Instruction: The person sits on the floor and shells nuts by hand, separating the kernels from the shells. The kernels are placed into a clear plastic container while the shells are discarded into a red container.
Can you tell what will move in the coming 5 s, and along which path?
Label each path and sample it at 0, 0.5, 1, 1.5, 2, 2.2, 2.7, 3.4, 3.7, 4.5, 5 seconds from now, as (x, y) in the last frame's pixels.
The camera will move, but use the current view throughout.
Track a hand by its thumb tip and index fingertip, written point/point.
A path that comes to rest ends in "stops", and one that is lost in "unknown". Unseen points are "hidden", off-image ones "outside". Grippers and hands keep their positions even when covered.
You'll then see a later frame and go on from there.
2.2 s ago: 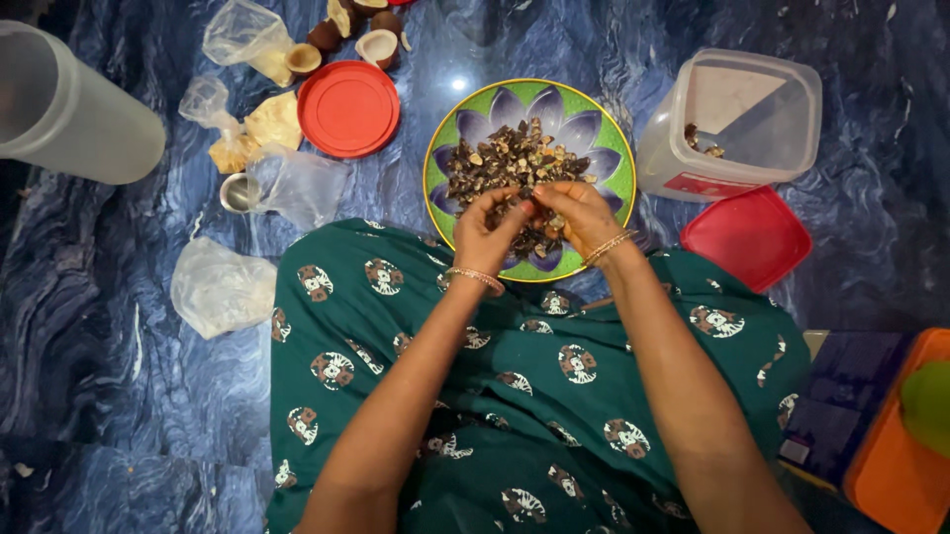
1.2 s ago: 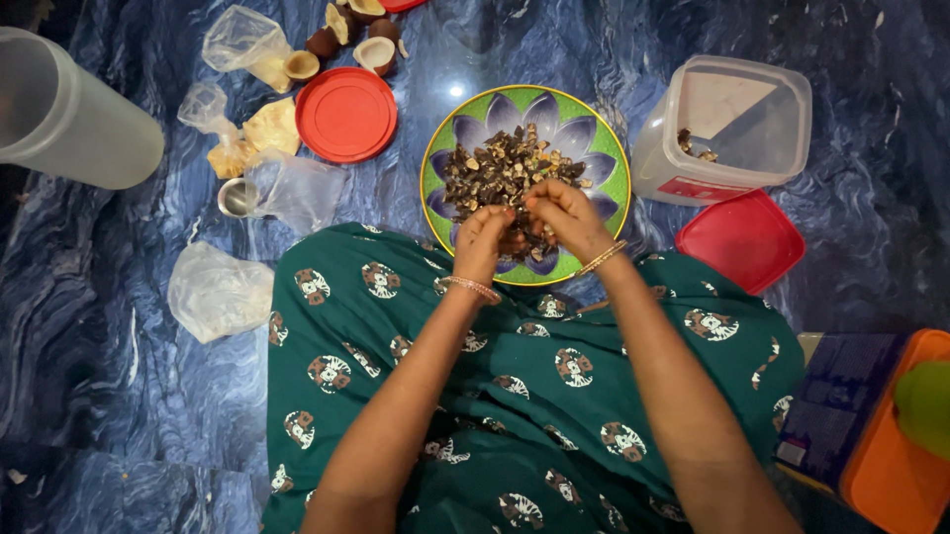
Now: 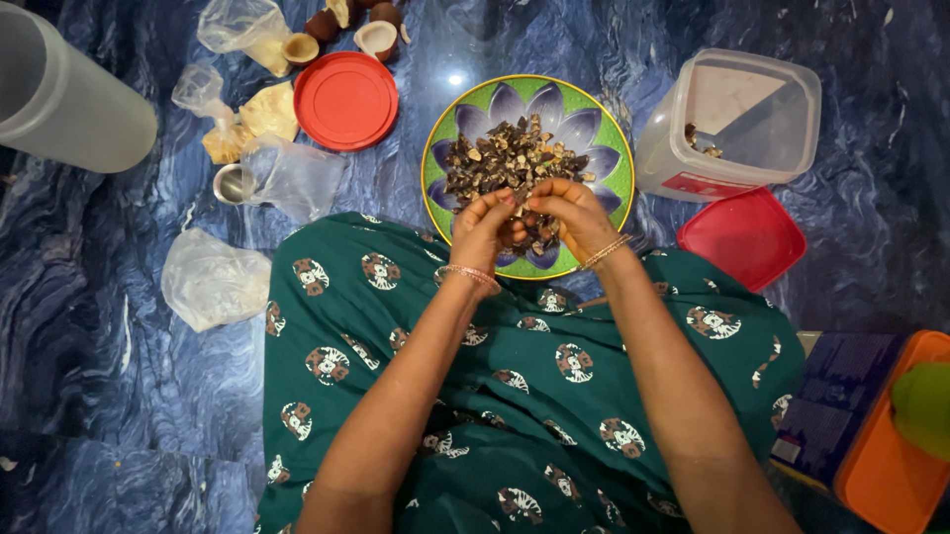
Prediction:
handful of dark nut pieces: (527, 215) (524, 212) (520, 219) (527, 221) (522, 218) (522, 218) (529, 211) (536, 208) (698, 144) hidden hidden
left hand: (509, 201)/(511, 192) (509, 215)/(507, 193) (519, 225)/(516, 210) (506, 212)/(507, 209) (510, 211)/(511, 210) (511, 211)/(510, 209) (482, 206)/(491, 201) (502, 190)/(503, 160) (487, 196)/(497, 173) (474, 222)/(485, 221) (466, 235)/(474, 233)
right hand: (537, 201)/(535, 198) (534, 205)/(532, 197) (533, 216)/(529, 201) (541, 203)/(538, 196) (524, 223)/(518, 201) (520, 225)/(518, 203) (544, 207)/(536, 182) (534, 208)/(533, 193) (733, 127)/(716, 115) (556, 222)/(552, 202) (573, 203)/(573, 190)

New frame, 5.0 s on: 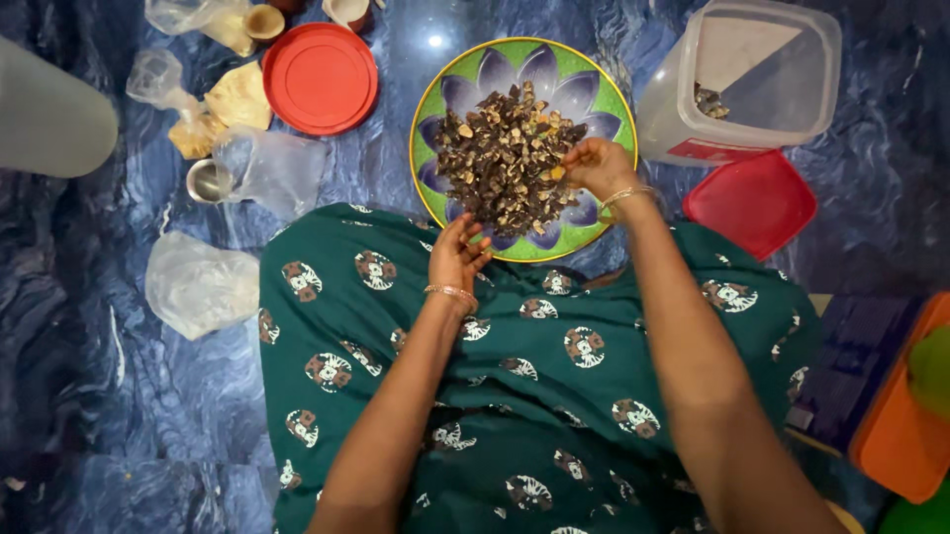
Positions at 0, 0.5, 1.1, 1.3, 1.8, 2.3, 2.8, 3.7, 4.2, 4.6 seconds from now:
left hand: (459, 221)/(468, 216) (464, 221)/(471, 216) (497, 193)/(503, 174) (503, 174)/(508, 153) (529, 190)/(520, 172) (512, 188)/(517, 174) (520, 188)/(515, 178) (515, 179)/(527, 197) (513, 189)/(523, 192) (503, 190)/(513, 195)
right hand: (570, 175)/(570, 162) (549, 213)/(543, 191) (546, 184)/(530, 171) (558, 182)/(540, 169) (550, 182)/(539, 166) (551, 177)/(534, 169) (537, 207)/(527, 170) (540, 182)/(536, 181) (545, 176)/(538, 175) (532, 202)/(526, 183)

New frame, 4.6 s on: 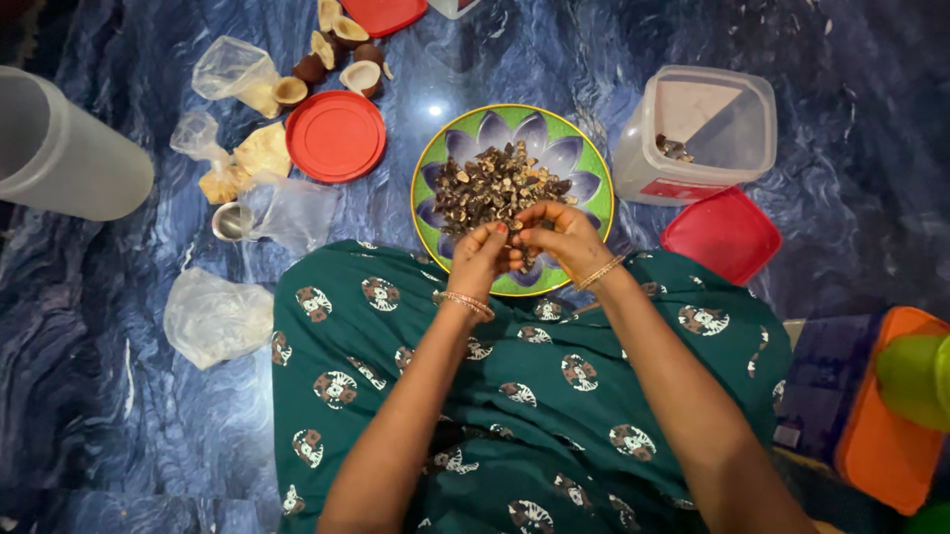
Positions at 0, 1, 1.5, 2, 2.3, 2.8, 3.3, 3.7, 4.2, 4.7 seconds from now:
handful of dark nut pieces: (517, 234) (517, 229) (523, 233) (518, 231) (544, 236) hidden hidden hidden hidden hidden
left hand: (501, 227)/(510, 232) (502, 229)/(498, 219) (512, 234)/(515, 234) (479, 212)/(507, 213) (519, 214)/(548, 212) (443, 219)/(477, 218) (432, 249)/(458, 247) (443, 250)/(469, 250) (459, 252)/(476, 252) (498, 233)/(494, 213)
right hand: (527, 235)/(521, 220) (534, 225)/(527, 210) (532, 229)/(522, 215) (545, 217)/(535, 211) (551, 214)/(537, 209) (772, 128)/(745, 107) (535, 268)/(522, 237) (537, 251)/(534, 233) (539, 235)/(538, 222) (517, 224)/(512, 212)

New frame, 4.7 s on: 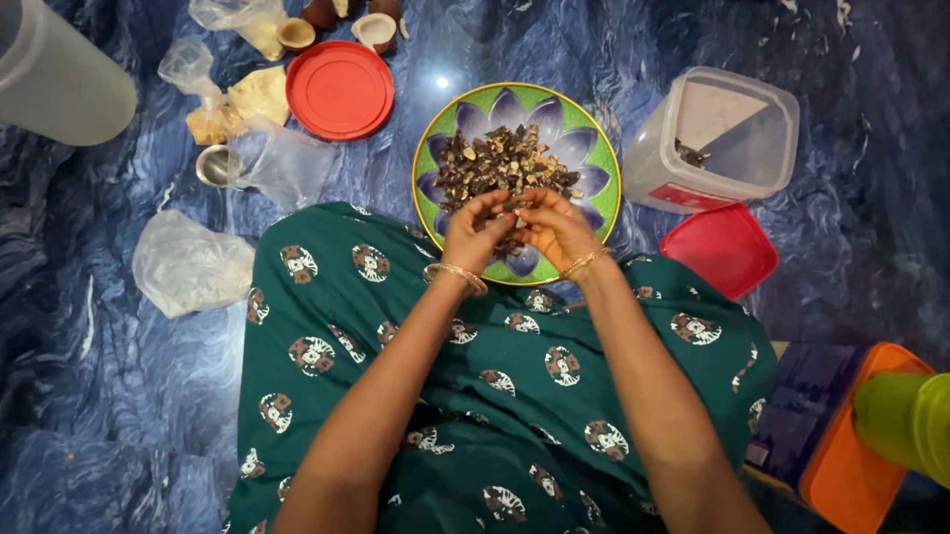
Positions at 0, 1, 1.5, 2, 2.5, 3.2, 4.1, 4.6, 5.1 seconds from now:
handful of dark nut pieces: (515, 220) (519, 221) (518, 222) (522, 222) (517, 224) (514, 228) (512, 229) (512, 228) (554, 212)
left hand: (508, 218)/(506, 196) (502, 219)/(498, 202) (500, 226)/(498, 197) (490, 217)/(499, 206) (512, 231)/(508, 212) (501, 219)/(508, 217) (502, 226)/(504, 218) (485, 208)/(502, 202) (462, 183)/(499, 171)
right hand: (529, 211)/(526, 198) (540, 210)/(523, 202) (537, 212)/(528, 203) (542, 203)/(525, 200) (528, 233)/(508, 207) (524, 224)/(522, 215) (524, 237)/(507, 202) (534, 207)/(513, 202) (543, 209)/(540, 193)

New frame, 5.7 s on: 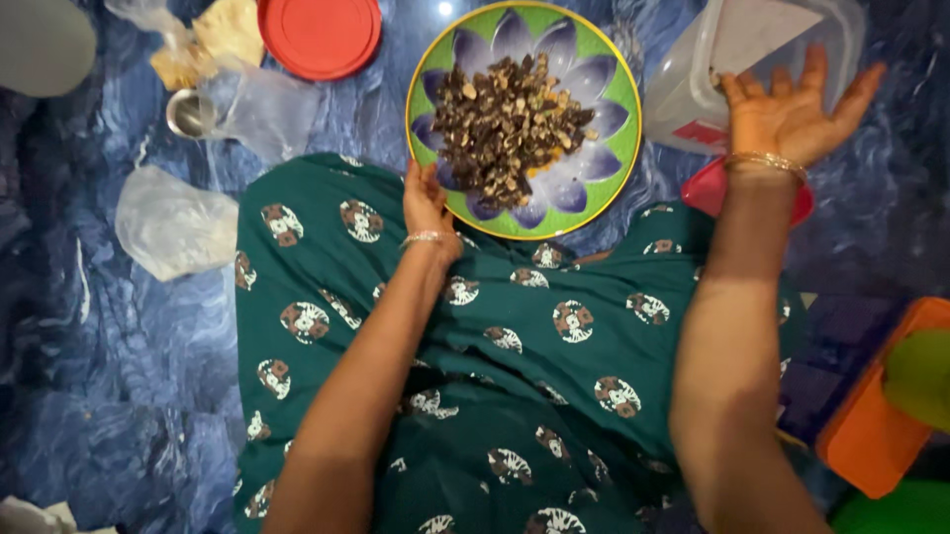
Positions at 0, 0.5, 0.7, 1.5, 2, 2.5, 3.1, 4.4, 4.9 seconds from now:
green plate with purple flower pattern: (524, 120) (511, 108) (502, 77) (437, 38) stops
left hand: (413, 168)/(436, 166) (392, 157)/(431, 155) (450, 180)/(463, 188) (470, 189)/(470, 188) (487, 208)/(489, 203) (451, 189)/(456, 192) (455, 188)/(458, 189) (463, 190)/(475, 185) (497, 175)/(501, 171)
right hand: (877, 85)/(818, 42) (519, 242)/(502, 189) (526, 204)/(504, 171) (501, 220)/(497, 212) (500, 200)/(494, 180) (498, 248)/(489, 240) (481, 210)/(489, 193) (513, 179)/(508, 158) (528, 177)/(523, 169)

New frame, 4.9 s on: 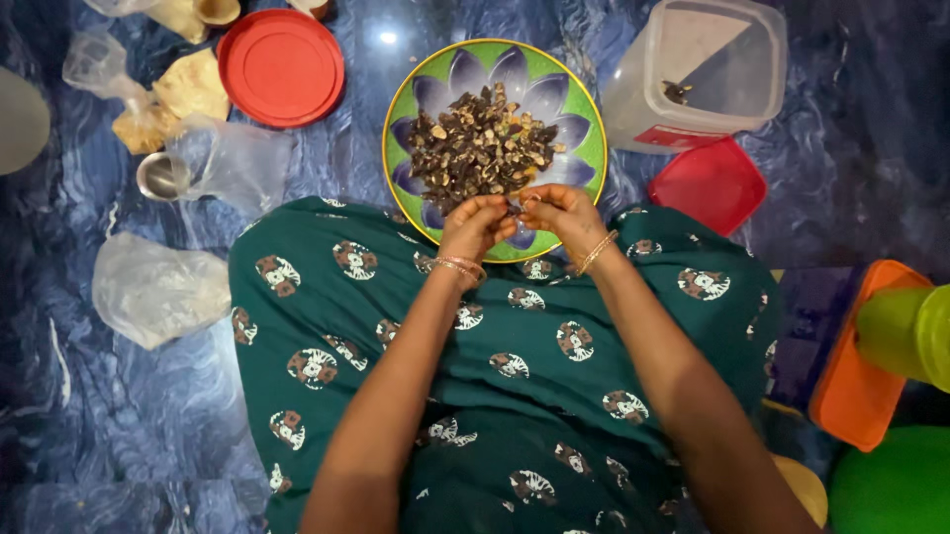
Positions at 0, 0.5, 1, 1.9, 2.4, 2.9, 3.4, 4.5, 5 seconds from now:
handful of dark nut pieces: (514, 205) (501, 205) (500, 206) (499, 200) (498, 200) (502, 196) (503, 189) (509, 208) (530, 193)
left hand: (499, 206)/(501, 201) (478, 201)/(487, 201) (493, 201)/(499, 199) (486, 204)/(484, 195) (481, 203)/(472, 193) (489, 204)/(477, 186) (474, 192)/(478, 182) (437, 175)/(466, 157) (464, 149)/(492, 127)
right hand: (530, 204)/(522, 197) (522, 183)/(500, 189) (503, 204)/(491, 188) (509, 196)/(497, 185) (502, 209)/(494, 194) (518, 188)/(510, 181) (520, 184)/(511, 175) (499, 212)/(493, 202) (513, 194)/(508, 179)

